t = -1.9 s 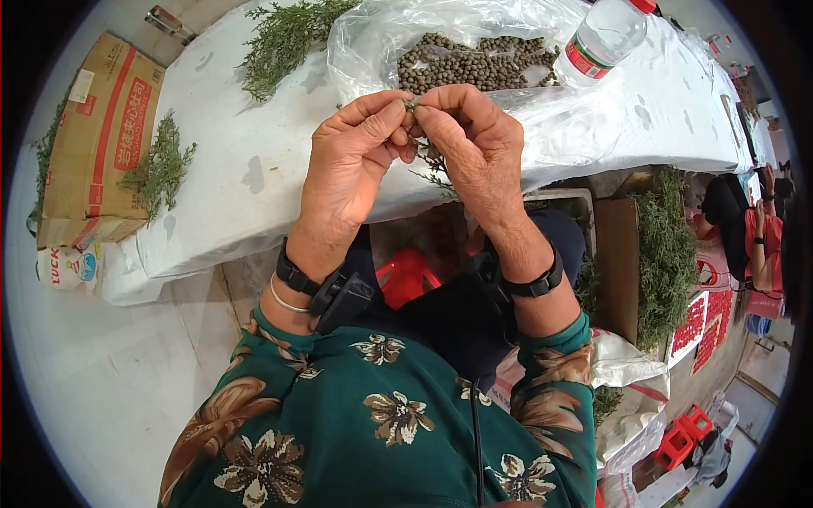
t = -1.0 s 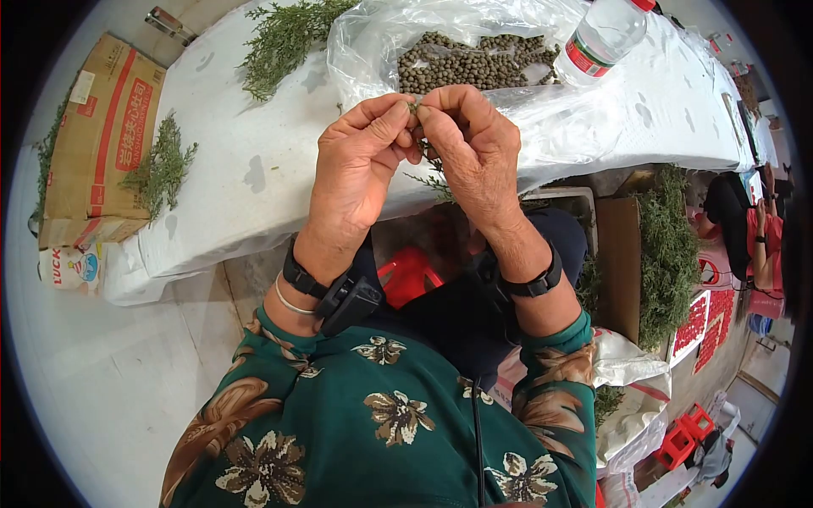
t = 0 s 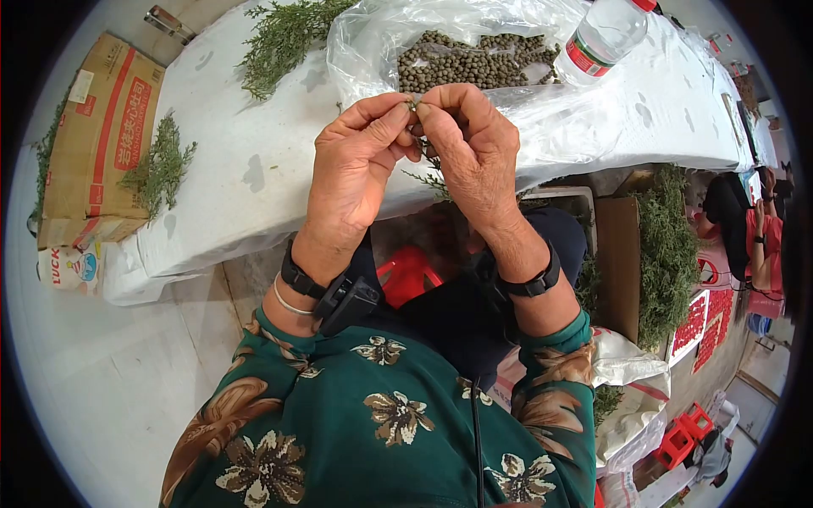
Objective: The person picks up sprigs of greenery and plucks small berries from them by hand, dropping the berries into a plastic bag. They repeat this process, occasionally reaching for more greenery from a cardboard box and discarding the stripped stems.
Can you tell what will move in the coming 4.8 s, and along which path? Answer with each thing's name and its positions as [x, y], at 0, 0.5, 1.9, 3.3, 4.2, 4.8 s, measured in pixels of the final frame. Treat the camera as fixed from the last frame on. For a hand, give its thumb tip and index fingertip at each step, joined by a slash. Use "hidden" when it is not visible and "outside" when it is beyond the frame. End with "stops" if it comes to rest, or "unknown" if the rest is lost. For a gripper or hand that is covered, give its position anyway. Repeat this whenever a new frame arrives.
green cypress sprig: [431, 156] [429, 154] [425, 150] [416, 156] [363, 177] [92, 165]
left hand: [394, 110]/[406, 99] [399, 113]/[408, 102] [402, 111]/[407, 100] [358, 109]/[373, 97] [372, 178]/[368, 132] [101, 168]/[86, 163]
right hand: [431, 108]/[428, 110] [431, 113]/[429, 109] [431, 110]/[435, 110] [410, 111]/[395, 99] [371, 107]/[369, 76] [380, 129]/[372, 105]

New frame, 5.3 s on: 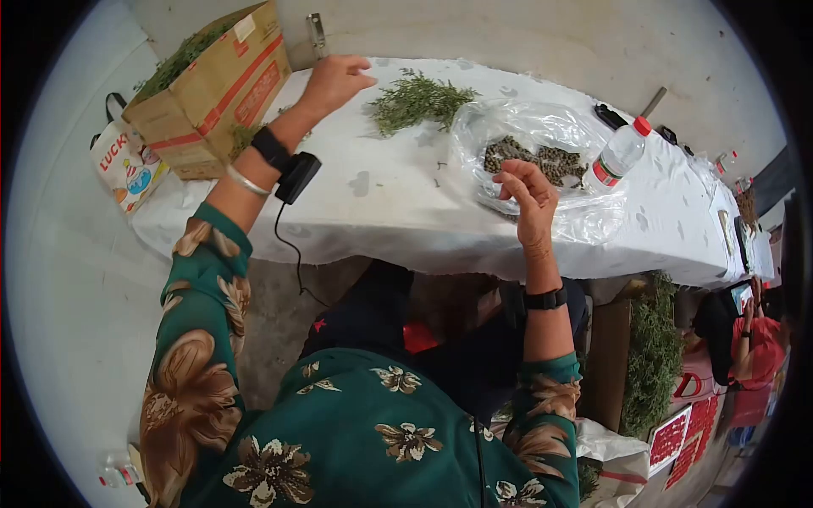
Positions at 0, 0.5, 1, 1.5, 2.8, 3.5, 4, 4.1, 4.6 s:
green cypress sprig: hidden hidden [408, 38] [476, 182] [514, 202] [509, 202] [509, 202] [508, 202] [500, 212]
left hand: [374, 82]/[367, 65] [420, 88]/[418, 83] [390, 62]/[388, 61] [465, 179]/[463, 178] [501, 176]/[500, 162] [497, 174]/[497, 164] stops
right hand: [509, 175]/[506, 165] [501, 173]/[498, 166] [479, 156]/[480, 146] [473, 186]/[476, 147] [509, 190]/[513, 175] [507, 189]/[510, 177] [507, 189]/[507, 178] [509, 189]/[507, 177] [495, 190]/[490, 182]

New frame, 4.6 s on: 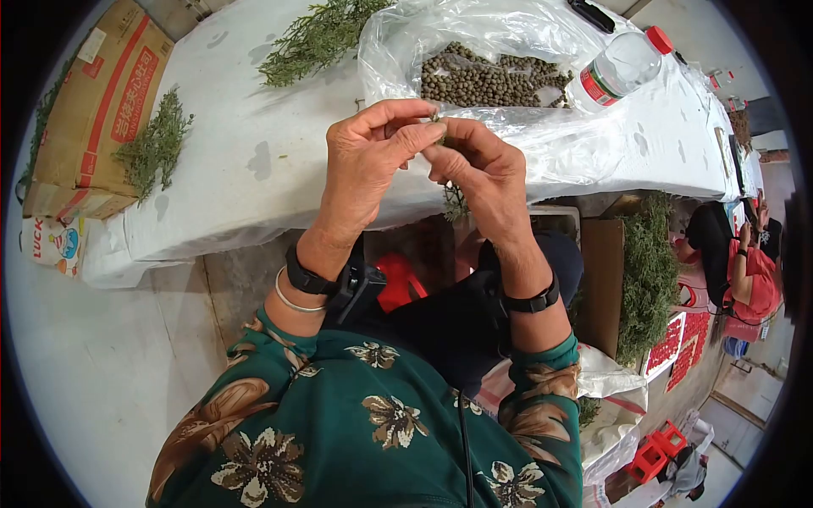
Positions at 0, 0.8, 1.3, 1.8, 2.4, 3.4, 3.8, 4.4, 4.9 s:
green cypress sprig: [450, 182] [460, 179] [457, 177] [457, 181] [454, 177] [451, 204] [329, 213] [377, 268] [334, 295]
left hand: [431, 127]/[433, 110] [427, 129]/[438, 112] [429, 129]/[431, 103] [441, 132]/[447, 114] [421, 113]/[427, 108] [437, 146]/[432, 117] [322, 250]/[332, 250] [346, 269]/[356, 259] [296, 296]/[300, 289]
right hand: [437, 148]/[428, 133] [467, 134]/[437, 130] [465, 134]/[436, 134] [465, 134]/[435, 134] [474, 126]/[435, 128] [475, 132]/[445, 135] [355, 176]/[340, 168] [421, 270]/[414, 274] [512, 336]/[506, 330]

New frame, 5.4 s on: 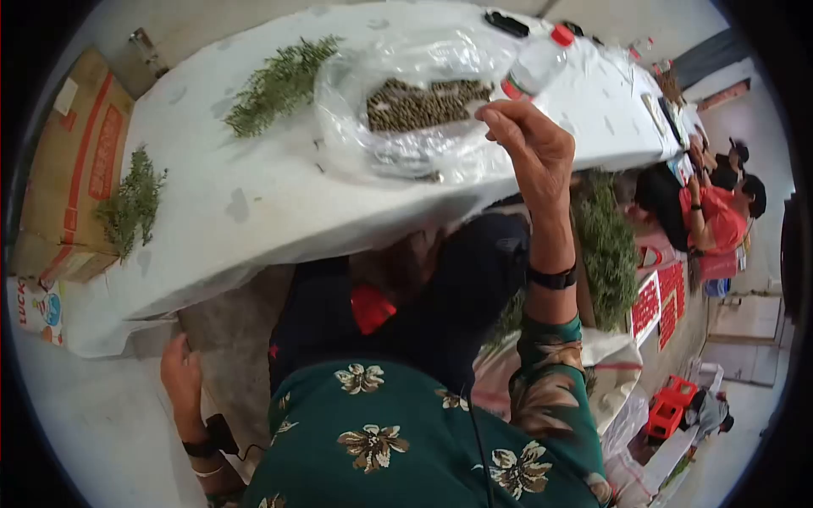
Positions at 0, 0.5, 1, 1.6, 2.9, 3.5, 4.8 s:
green cypress sprig: hidden hidden hidden [236, 45] [418, 131] [409, 127] [430, 163]
left hand: [191, 356]/[181, 338] [241, 76]/[236, 69] [265, 83]/[253, 73] [238, 48]/[242, 40] [379, 107]/[375, 95] [385, 94]/[389, 81] [402, 109]/[401, 106]
right hand: [499, 118]/[491, 114] [398, 92]/[390, 89] [415, 105]/[408, 102] [396, 84]/[386, 85] [420, 114]/[427, 114] [409, 125]/[419, 120] [416, 120]/[413, 116]

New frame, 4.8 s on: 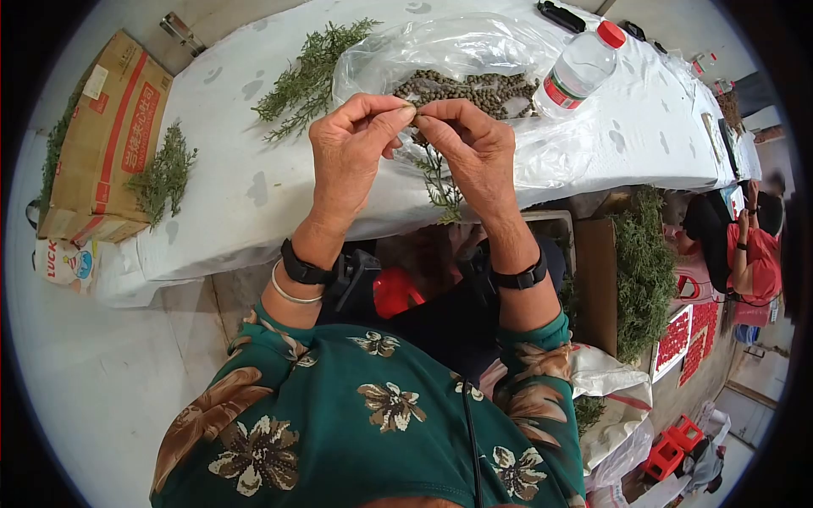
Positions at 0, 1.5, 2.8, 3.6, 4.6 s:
green cypress sprig: [436, 171] [462, 185] [504, 177] [486, 182] [467, 182]
left hand: [406, 111]/[408, 107] [421, 119]/[424, 116] [404, 100]/[405, 92] [412, 109]/[428, 99] [406, 115]/[421, 102]
right hand: [424, 123]/[422, 117] [452, 125]/[445, 125] [502, 112]/[493, 109] [481, 115]/[471, 116] [456, 118]/[447, 121]

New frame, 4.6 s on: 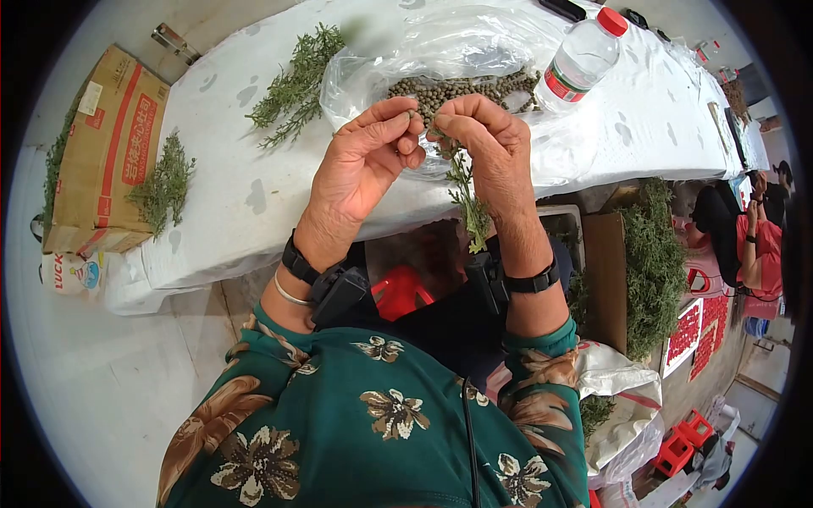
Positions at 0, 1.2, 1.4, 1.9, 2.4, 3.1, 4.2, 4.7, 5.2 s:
left hand: [395, 118]/[410, 103] [393, 117]/[412, 105] [395, 116]/[412, 106] [396, 119]/[412, 107] [398, 120]/[411, 110] [394, 121]/[409, 110] [398, 124]/[412, 114] [402, 127]/[417, 117] [401, 130]/[418, 121]

